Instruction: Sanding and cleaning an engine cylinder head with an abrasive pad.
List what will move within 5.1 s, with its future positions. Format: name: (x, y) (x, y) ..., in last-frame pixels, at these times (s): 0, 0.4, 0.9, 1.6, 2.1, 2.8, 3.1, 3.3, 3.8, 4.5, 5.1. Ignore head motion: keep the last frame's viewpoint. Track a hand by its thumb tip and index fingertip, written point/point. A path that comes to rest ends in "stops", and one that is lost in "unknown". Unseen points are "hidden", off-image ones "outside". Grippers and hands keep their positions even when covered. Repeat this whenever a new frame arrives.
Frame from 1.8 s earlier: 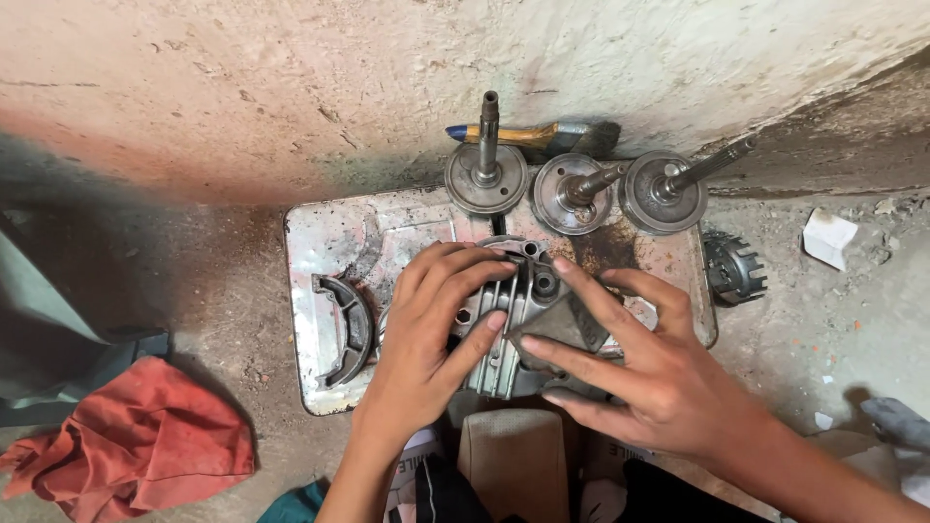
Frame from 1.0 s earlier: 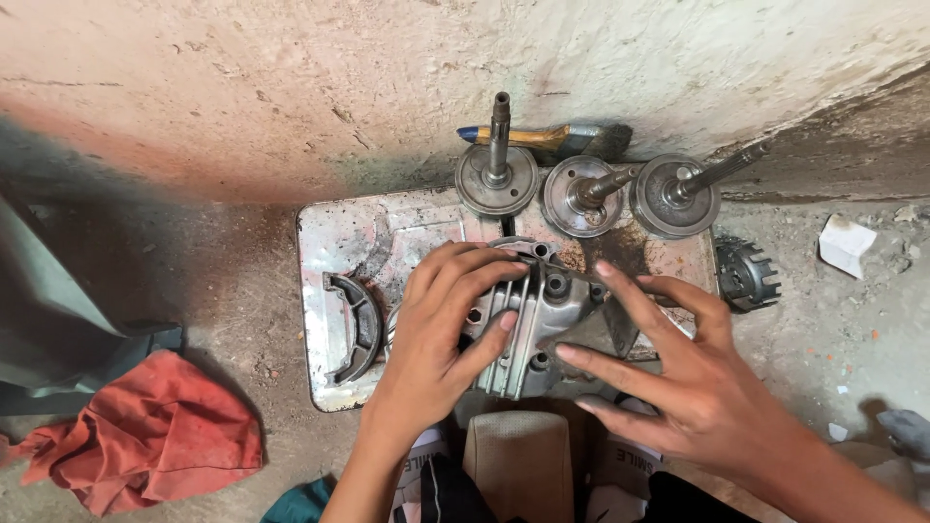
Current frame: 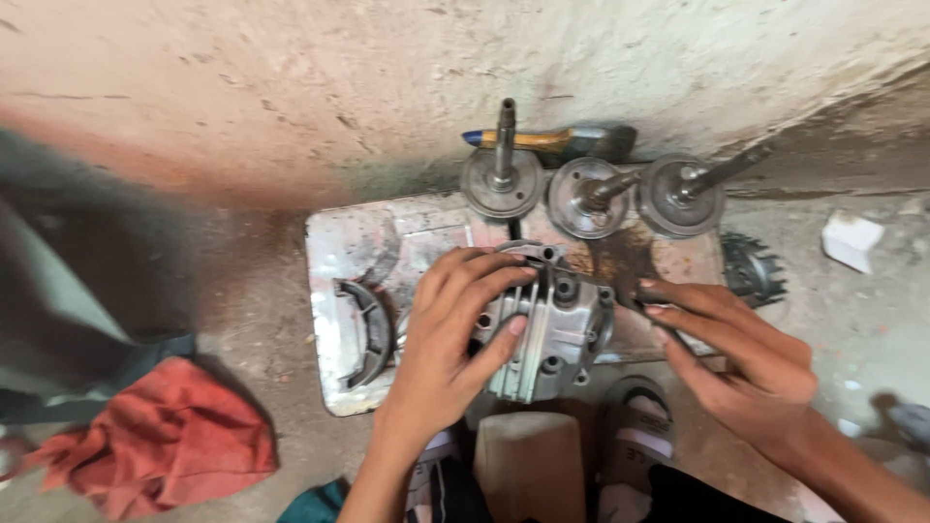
finned metal cylinder head: (538, 328) (542, 331) (552, 329) (560, 327) (554, 287) (422, 214) (495, 263) (526, 318) (517, 320) (538, 316) (525, 323)
dark abrasive pad: (651, 308) (636, 312) (631, 334) (626, 330) (647, 324) (640, 322) (632, 325) (633, 325) (628, 324) (643, 296) (573, 293)
left hand: (524, 323)/(525, 273) (523, 329)/(524, 279) (529, 326)/(527, 276) (516, 419)/(582, 271) (562, 356)/(533, 255) (374, 166)/(454, 171) (500, 337)/(470, 195) (508, 393)/(513, 234) (501, 395)/(510, 239) (569, 405)/(523, 251) (569, 377)/(507, 252)
right hand: (661, 329)/(659, 301) (669, 344)/(677, 324) (622, 360)/(634, 337) (622, 357)/(631, 328) (654, 346)/(667, 321) (658, 341)/(668, 312) (652, 342)/(662, 314) (651, 343)/(662, 315) (647, 341)/(654, 315) (641, 319)/(649, 296) (545, 342)/(551, 287)

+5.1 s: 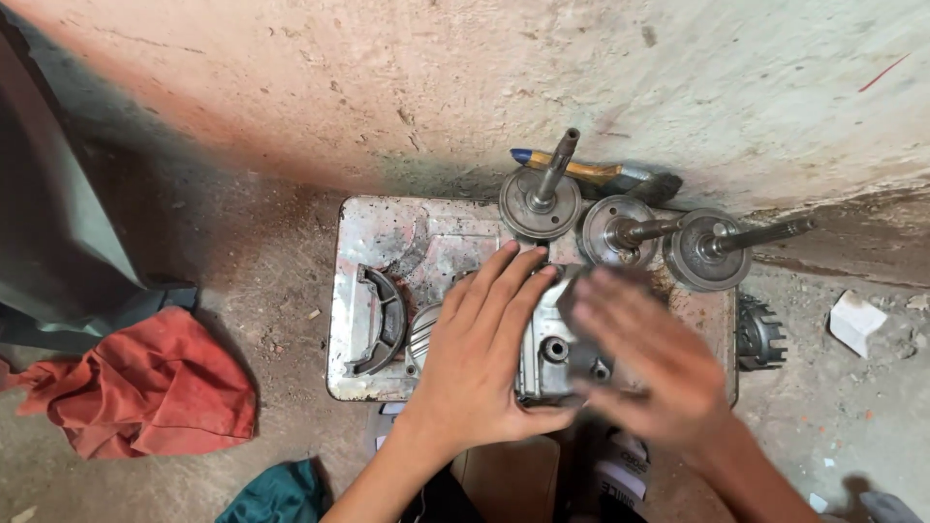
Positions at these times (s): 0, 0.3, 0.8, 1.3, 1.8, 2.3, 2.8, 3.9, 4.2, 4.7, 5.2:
finned metal cylinder head: (549, 338) (555, 329) (566, 322) stops
dark abrasive pad: (599, 317) (600, 299) (608, 302) (614, 283) (604, 312) (625, 252) (608, 292) (624, 272) (661, 313) (637, 343) (645, 335)
left hand: (583, 398)/(544, 267) (585, 396)/(537, 255) (591, 392)/(537, 248) (592, 390)/(534, 248) (591, 392)/(533, 245) (598, 388)/(534, 242) (595, 386)/(537, 245) (599, 393)/(538, 242) (549, 346)/(531, 243) (545, 334)/(531, 245) (544, 333)/(529, 246)
right hand: (562, 360)/(579, 308) (583, 335)/(589, 294) (591, 383)/(586, 309) (599, 355)/(603, 290) (601, 376)/(590, 322) (633, 309)/(626, 260) (599, 343)/(590, 314) (625, 296)/(623, 269) (672, 331)/(670, 317) (625, 370)/(628, 353) (658, 355)/(631, 346)

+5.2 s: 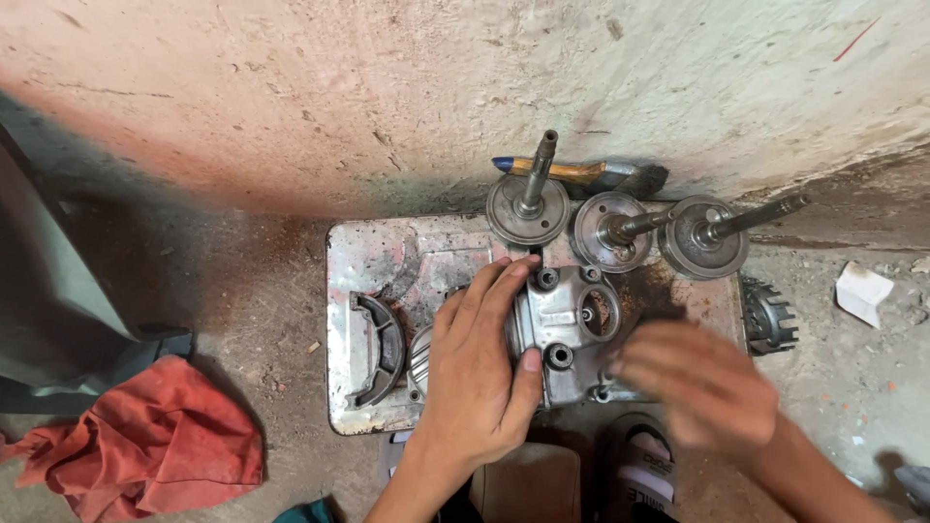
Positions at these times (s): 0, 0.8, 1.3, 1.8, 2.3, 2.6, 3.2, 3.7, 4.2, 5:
dark abrasive pad: (636, 343) (642, 362) (599, 364) (593, 376) (600, 363) (619, 356) (618, 354) (635, 348) (610, 354) (595, 366)
left hand: (536, 354)/(513, 268) (539, 351)/(514, 266) (524, 383)/(514, 267) (521, 395)/(513, 268) (526, 395)/(517, 268) (533, 397)/(517, 270) stops
right hand: (651, 362)/(624, 356) (619, 387)/(613, 356) (572, 433)/(567, 396) (578, 447)/(561, 406) (606, 399)/(597, 367) (607, 402)/(611, 360) (583, 408)/(582, 365) (626, 378)/(611, 360) (623, 377)/(603, 362) (583, 422)/(566, 411)

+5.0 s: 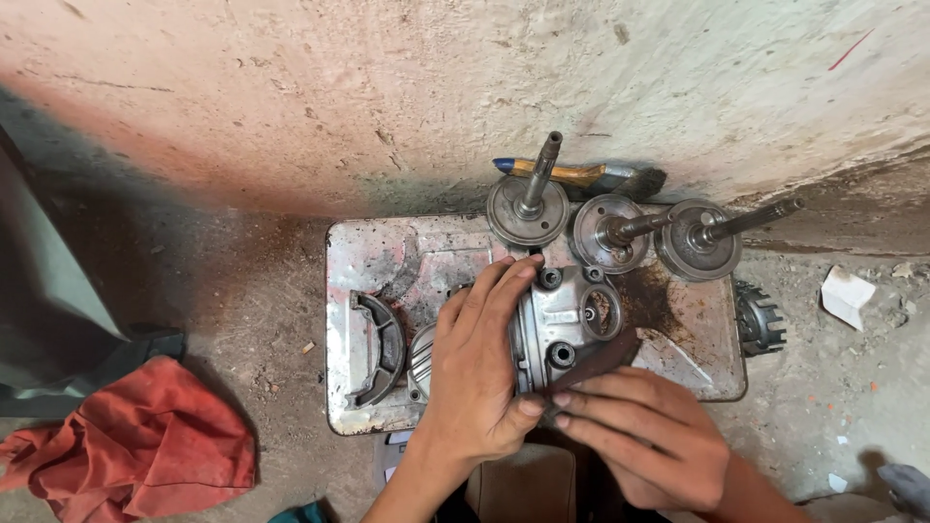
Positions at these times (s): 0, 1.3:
left hand: (543, 396)/(517, 268) (560, 398)/(539, 289)
right hand: (583, 421)/(567, 411) (592, 403)/(597, 374)

